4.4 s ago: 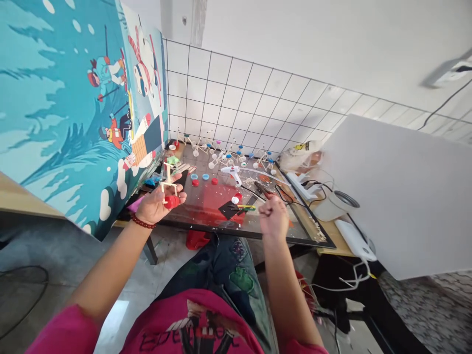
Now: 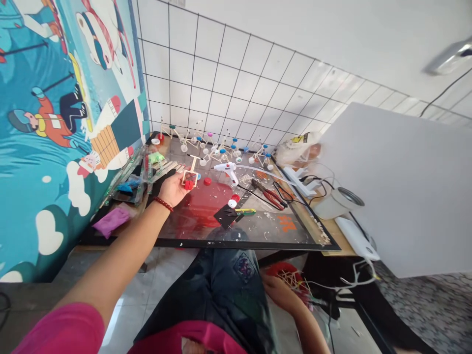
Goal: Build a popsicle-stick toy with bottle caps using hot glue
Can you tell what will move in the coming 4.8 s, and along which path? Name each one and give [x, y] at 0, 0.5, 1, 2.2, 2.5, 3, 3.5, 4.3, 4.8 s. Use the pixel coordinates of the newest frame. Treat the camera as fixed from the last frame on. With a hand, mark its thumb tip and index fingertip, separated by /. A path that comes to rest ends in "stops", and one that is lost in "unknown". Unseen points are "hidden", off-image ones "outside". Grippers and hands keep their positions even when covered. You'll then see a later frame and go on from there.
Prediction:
wooden stick frame with red cap: [190, 177] [190, 175] [199, 178] [189, 176] [194, 177] [197, 194] [197, 200] stops
left hand: [185, 173]/[188, 169] [186, 174]/[188, 169] [189, 176]/[189, 170] [189, 172]/[196, 170] [194, 172]/[202, 171] [151, 168]/[144, 165] [153, 171]/[147, 167] [170, 170]/[159, 161] unknown
right hand: [256, 282]/[254, 288] [205, 207]/[206, 195] [196, 189]/[202, 177] [219, 184]/[218, 193] [193, 192]/[204, 177] [202, 205]/[202, 193] [201, 208]/[201, 196] [274, 205]/[271, 205] [271, 209]/[270, 210]

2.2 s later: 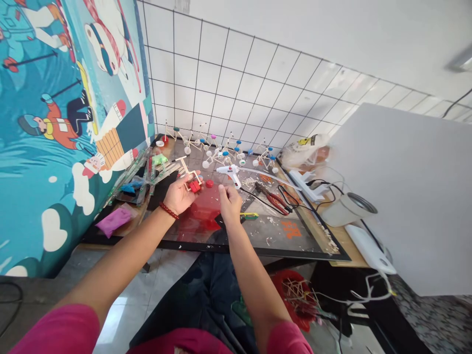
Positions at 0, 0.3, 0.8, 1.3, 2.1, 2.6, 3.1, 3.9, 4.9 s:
wooden stick frame with red cap: [190, 178] [195, 181] [197, 197] [195, 203] [190, 197] stops
thin wooden stick: hidden hidden hidden hidden hidden hidden [186, 179] [203, 168] [220, 188]
left hand: [191, 174]/[198, 172] [195, 174]/[203, 174] [154, 170]/[147, 167] [156, 172]/[151, 169] [173, 172]/[162, 163] unknown
right hand: [220, 187]/[219, 196] [194, 194]/[205, 179] [203, 207]/[204, 195] [202, 211]/[203, 198] [278, 210]/[275, 210] [275, 213]/[274, 215] [277, 215]/[274, 218] [288, 227]/[281, 226] [287, 215]/[275, 213]

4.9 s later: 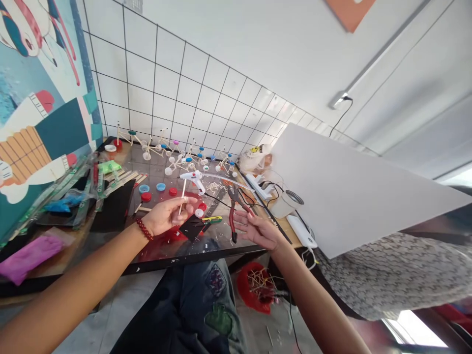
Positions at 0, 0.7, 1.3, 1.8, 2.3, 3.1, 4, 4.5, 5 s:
red-handled pliers: [235, 208] [217, 217] [209, 223] [214, 228] [214, 229] [206, 227] [210, 222] [208, 227] [208, 227]
thin wooden stick: [183, 197] [185, 208] [183, 219] [192, 221] [206, 212] [190, 218] stops
left hand: [188, 200]/[195, 201] [189, 207]/[197, 211] [192, 214]/[198, 221] [201, 219]/[204, 228] [205, 224]/[204, 232] [194, 220]/[199, 229] [191, 224]/[203, 226] [192, 223]/[200, 229] [193, 220]/[199, 229]
right hand: [245, 216]/[235, 215] [233, 244]/[216, 226] [225, 249]/[205, 231] [232, 255]/[210, 236] [232, 257]/[211, 237] [221, 251]/[202, 236] [229, 248]/[208, 231] [225, 253]/[203, 236] [224, 252]/[204, 236]

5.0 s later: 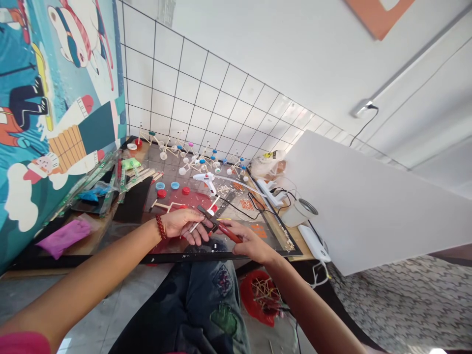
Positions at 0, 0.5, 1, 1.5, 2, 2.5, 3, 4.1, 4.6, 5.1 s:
red-handled pliers: [220, 226] [218, 227] [219, 226] [218, 228] [225, 230] [261, 261] [266, 260] [261, 280] [247, 254] [243, 229]
thin wooden stick: [203, 216] [203, 217] [204, 216] [204, 216] [211, 213] [237, 209] [212, 221] [223, 245] [224, 233] [222, 211]
left hand: [206, 219]/[211, 228] [206, 220]/[210, 229] [208, 223]/[212, 232] [209, 223]/[212, 233] [206, 208]/[209, 222] [230, 222]/[227, 231] [218, 232]/[221, 229] [235, 247]/[229, 254] [232, 238]/[225, 246] [232, 202]/[229, 223]
right hand: [234, 252]/[216, 235] [233, 254]/[214, 236] [231, 251]/[213, 236] [234, 253]/[216, 242] [230, 254]/[234, 249] [267, 266]/[245, 259] [254, 276]/[241, 255] [248, 290]/[234, 267] [240, 263]/[236, 250] [240, 235]/[237, 229]

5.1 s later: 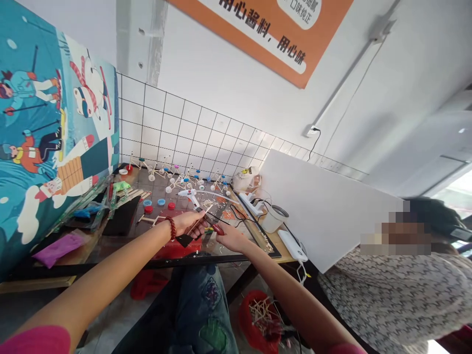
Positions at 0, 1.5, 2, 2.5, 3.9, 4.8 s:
red-handled pliers: [214, 227] [192, 218] [193, 214] [200, 215] [233, 232] [233, 232]
thin wooden stick: [201, 217] [184, 210] [188, 203] [186, 192] [170, 196] [178, 209]
left hand: [208, 209]/[207, 228] [190, 202]/[185, 219] [194, 197]/[188, 213] [189, 187]/[185, 198] [173, 197]/[176, 193] [181, 208]/[180, 205]
right hand: [218, 238]/[216, 234] [193, 230]/[193, 227] [193, 225]/[194, 222] [200, 221]/[204, 220] [204, 265]/[198, 264] [205, 221]/[202, 222]

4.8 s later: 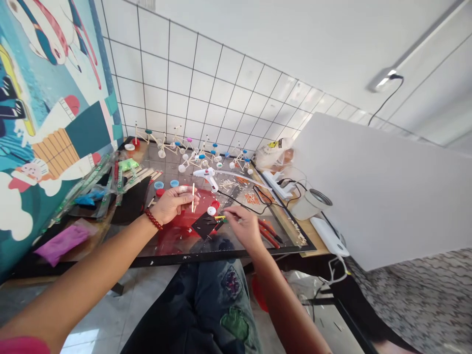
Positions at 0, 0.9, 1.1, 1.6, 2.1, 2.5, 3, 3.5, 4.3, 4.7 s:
thin wooden stick: [193, 198] [197, 194] [198, 194] [198, 193] [196, 196] [199, 195] [195, 208] [188, 224] stops
left hand: [196, 198]/[195, 192] [192, 190]/[186, 183] [193, 191]/[187, 185] [190, 189]/[184, 182] [187, 184]/[184, 181] [194, 194]/[190, 185] [174, 175]/[168, 170] [120, 163]/[109, 158] [160, 178]/[159, 170] [163, 172]/[159, 168]
right hand: [227, 212]/[223, 212] [208, 198]/[209, 198] [207, 199]/[211, 193] [209, 197]/[206, 200] [212, 196]/[210, 207] [210, 198]/[207, 200] [203, 209]/[202, 214] [213, 201]/[210, 209] [216, 199]/[214, 203] [214, 199]/[212, 203]

